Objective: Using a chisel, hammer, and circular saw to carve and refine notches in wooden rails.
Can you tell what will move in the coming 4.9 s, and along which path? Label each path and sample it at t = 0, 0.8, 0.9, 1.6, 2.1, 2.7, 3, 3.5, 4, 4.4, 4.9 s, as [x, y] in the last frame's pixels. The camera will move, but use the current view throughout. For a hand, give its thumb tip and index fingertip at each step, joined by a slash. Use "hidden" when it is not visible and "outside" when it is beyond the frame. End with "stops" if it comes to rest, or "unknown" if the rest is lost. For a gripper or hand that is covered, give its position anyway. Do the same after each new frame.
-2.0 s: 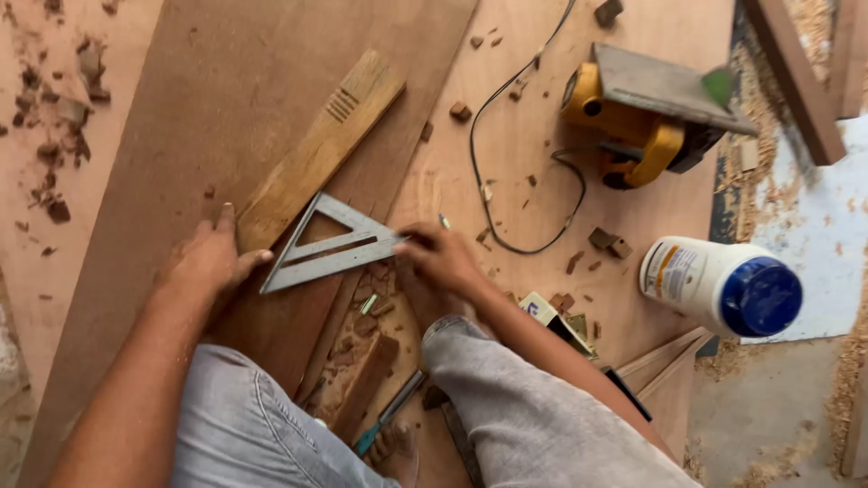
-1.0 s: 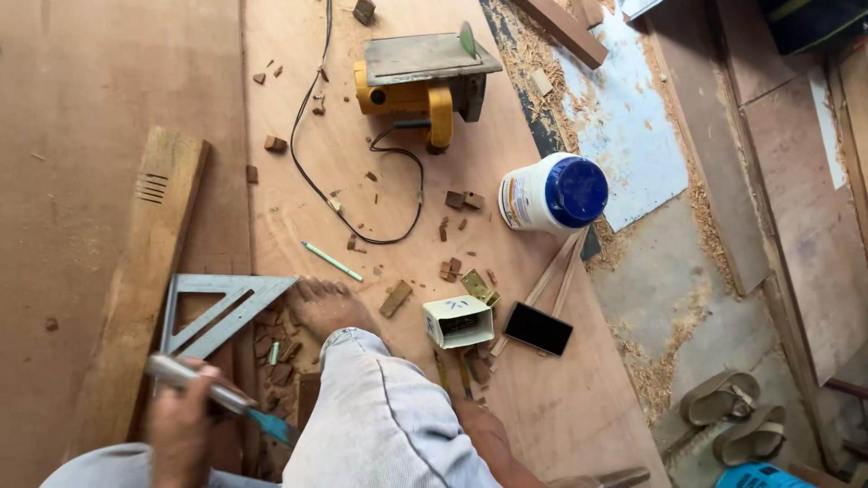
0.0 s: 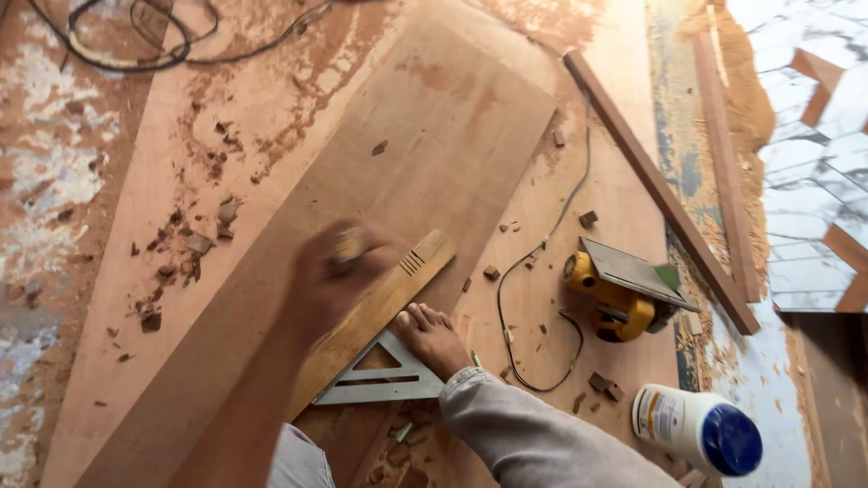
light wooden rail with notch: [319, 373] [319, 373] [319, 373] [319, 373] [319, 373] [319, 373] [319, 373] [319, 373] [319, 373] [377, 280] [333, 258]
chisel with teal neck: [349, 252] [401, 206] [390, 212] [394, 215] [382, 219] [388, 202] [390, 209] [403, 195] [379, 209] [297, 331] [257, 319]
hammer with wooden handle: hidden [594, 266] [607, 261] [711, 102] [510, 168] [544, 170] [553, 165] [629, 107] [491, 200] [482, 253] [487, 258]
left hand: [391, 255]/[385, 258] [435, 216]/[417, 232] [427, 215]/[411, 230] [426, 217]/[409, 234] [415, 215]/[406, 227] [418, 201]/[406, 218] [415, 202]/[400, 220] [430, 196]/[414, 214] [414, 209]/[399, 221] [352, 315]/[340, 281] [316, 282]/[310, 259]
right hand: [409, 333]/[403, 310] [582, 350]/[591, 313] [582, 328]/[595, 291] [623, 132]/[678, 78] [522, 223]/[532, 181] [539, 236]/[560, 195] [541, 231]/[565, 190] [567, 191]/[596, 162] [502, 262]/[509, 225] [478, 297]/[488, 275] [474, 302]/[480, 287]

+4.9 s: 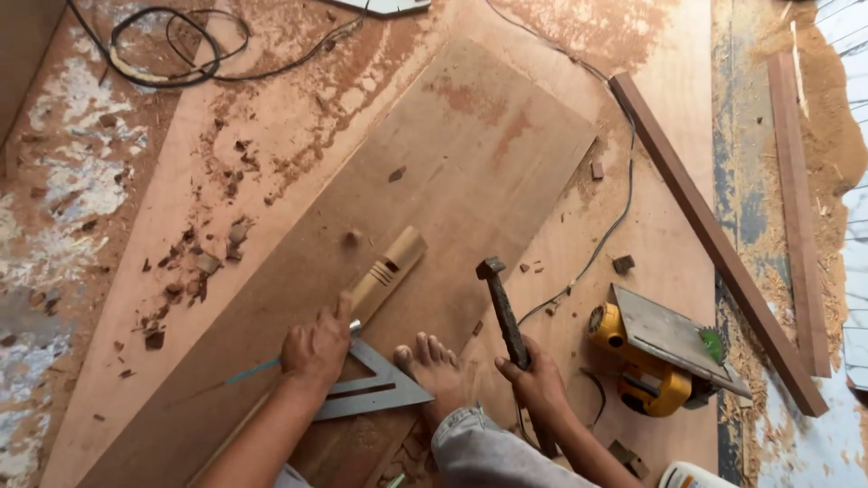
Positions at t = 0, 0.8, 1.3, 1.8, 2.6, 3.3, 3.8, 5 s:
light wooden rail with notch: [355, 301] [296, 360] [381, 308] [357, 357] [392, 322] [362, 384] [400, 383] [400, 383]
metal speed square: [369, 385] [371, 404] [546, 370] [540, 376] stops
chisel with teal neck: [269, 365] [245, 324] [322, 349] [367, 268] [307, 352] [303, 360] [395, 268] [392, 276]
hammer with wooden handle: [509, 328] [376, 393] [603, 367] [565, 363] [544, 349] [547, 349] [549, 343] [675, 247]
left hand: [337, 323]/[334, 298] [332, 322]/[311, 299] [388, 344]/[379, 333] [385, 239]/[371, 267] [391, 351]/[367, 290] [392, 360]/[367, 299] [433, 256]/[412, 278] [411, 250]/[402, 271]
right hand: [496, 362]/[505, 345] [425, 408]/[405, 380] [581, 402]/[590, 368] [564, 400]/[575, 382] [531, 381]/[542, 376] [531, 377]/[538, 372] [534, 374]/[544, 369] [599, 295]/[623, 272]

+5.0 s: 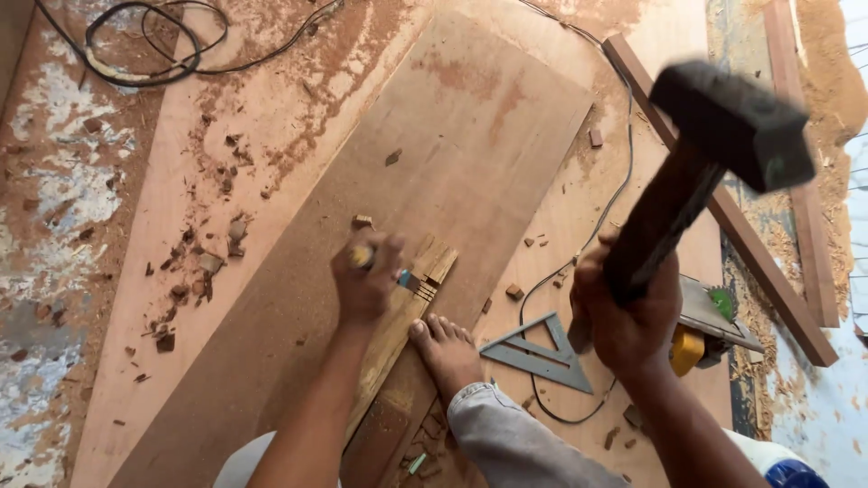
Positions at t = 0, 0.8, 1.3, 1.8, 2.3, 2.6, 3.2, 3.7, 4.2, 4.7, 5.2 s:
chisel with teal neck: [380, 266] [394, 260] [404, 269] [396, 273] [387, 277] [388, 278] [398, 281] [417, 286] [442, 264] [466, 271] [469, 282]
hammer with wooden handle: [665, 210] [711, 152] [503, 259] [476, 270] [553, 249] [547, 260] [509, 278] [485, 284] [580, 272] [647, 311] [693, 341]
left hand: [397, 237]/[390, 259] [426, 241]/[414, 264] [441, 263]/[430, 254] [420, 266]/[414, 268] [403, 248]/[395, 273] [405, 251]/[396, 277] [442, 275]/[424, 266] [442, 279]/[436, 269] [476, 282]/[463, 275] [497, 292]/[455, 284] [495, 290]/[464, 288]
right hand: [589, 266]/[612, 241] [587, 230]/[624, 208] [534, 271]/[532, 241] [531, 276]/[510, 249] [552, 283]/[571, 246] [550, 290]/[565, 248] [545, 289]/[539, 254] [544, 294]/[508, 258] [571, 305]/[600, 267] [592, 338]/[605, 328] [617, 332]/[629, 326]

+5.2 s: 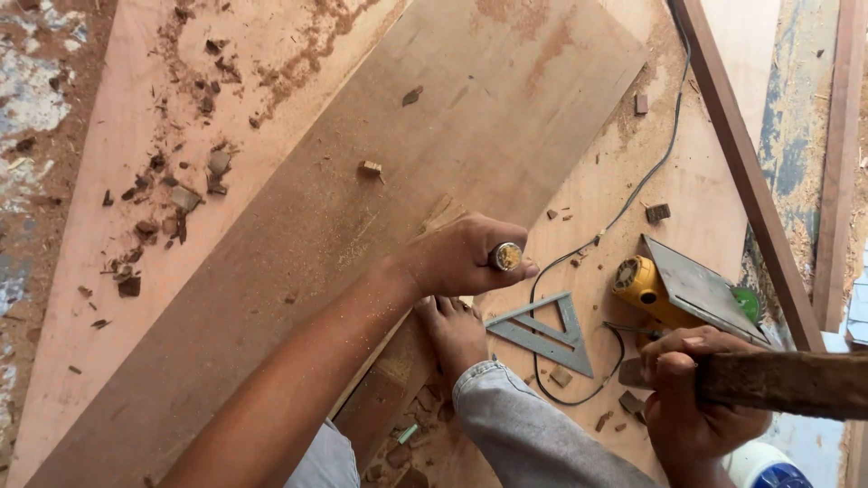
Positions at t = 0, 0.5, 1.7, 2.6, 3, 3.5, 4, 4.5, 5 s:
chisel with teal neck: [506, 256] [487, 252] [470, 254] [462, 252] [463, 274] [471, 278] hidden hidden hidden
hammer with wooden handle: [773, 380] [609, 313] [584, 300] [555, 313] [573, 305] [566, 341] [535, 321] [543, 320] [534, 297]
left hand: [536, 272]/[498, 262] [511, 258]/[491, 253] [500, 264]/[480, 262] [501, 258]/[471, 267] [506, 269]/[478, 283] [512, 288]/[496, 282] [492, 286]/[486, 280] [497, 286]/[493, 280] [499, 305]/[490, 287]
right hand: [676, 348]/[692, 344] [619, 309]/[638, 301] [628, 308]/[661, 290] [551, 348]/[571, 335] [569, 345]/[588, 329] [631, 341]/[652, 327] [612, 334]/[612, 305] [603, 338]/[628, 320] [600, 327]/[608, 306]

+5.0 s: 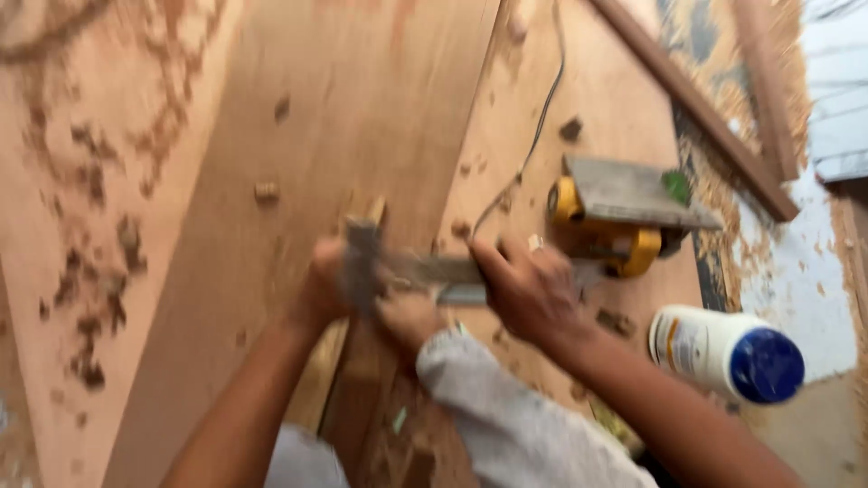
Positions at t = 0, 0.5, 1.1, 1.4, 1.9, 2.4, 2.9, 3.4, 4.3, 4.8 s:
light wooden rail with notch: [319, 373] [319, 373] [319, 373] [319, 373] [319, 373] [319, 373] [319, 373] [307, 376] [234, 323] [426, 224]
chisel with teal neck: hidden [347, 261] [348, 269] [349, 273] [372, 280] [401, 288] [419, 352] [536, 331] [499, 343] [499, 343]
hammer with wooden handle: [437, 270] [480, 253] [454, 287] [431, 289] [445, 310] [498, 272] [506, 279] stops
left hand: [391, 292]/[378, 279] [371, 259]/[357, 267] [405, 289]/[399, 277] [382, 288]/[367, 271] [379, 282]/[375, 285] [391, 273]/[380, 289] [344, 377]/[327, 298] outside [222, 451]/[202, 415] [247, 388]/[251, 365]
right hand: [484, 273]/[476, 252] [514, 265]/[512, 235] [501, 279]/[494, 260] [483, 270]/[467, 248] [493, 280]/[485, 248] [494, 309]/[511, 285] [432, 333]/[429, 312] [551, 319]/[562, 300] [407, 382]/[395, 368] [394, 221]/[391, 217]

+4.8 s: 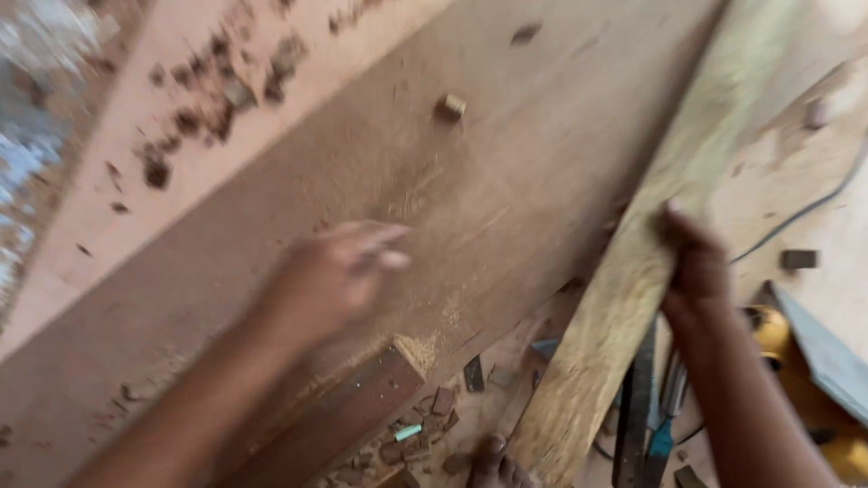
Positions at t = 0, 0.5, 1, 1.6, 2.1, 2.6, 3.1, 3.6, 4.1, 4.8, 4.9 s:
light wooden rail with notch: [651, 230] [702, 253] [498, 239] [419, 253] [424, 263] [418, 274] [416, 274] [249, 133] [832, 39] [656, 129] [667, 130]
long light green pencil: [560, 395] [560, 395] [560, 395] [560, 395] [560, 395] [560, 395] [560, 395] [560, 395] [560, 395] [547, 362] [537, 365]
left hand: [403, 265]/[409, 242] [420, 474]/[425, 375] [386, 367]/[379, 311] [319, 367]/[301, 283] [310, 395]/[297, 321] [293, 403]/[274, 357] [301, 387]/[285, 339] [58, 152]/[88, 78] [517, 310]/[508, 221] [468, 324]/[462, 235] [478, 346]/[477, 239]
right hand: [662, 207]/[636, 198] [727, 212]/[706, 179] [427, 366]/[433, 332] [510, 302]/[508, 285] [595, 238]/[602, 216] [588, 211]/[623, 150] [607, 196]/[637, 150] [479, 264]/[459, 154] [646, 127]/[738, 119] [550, 386]/[557, 366] [542, 387]/[545, 370]

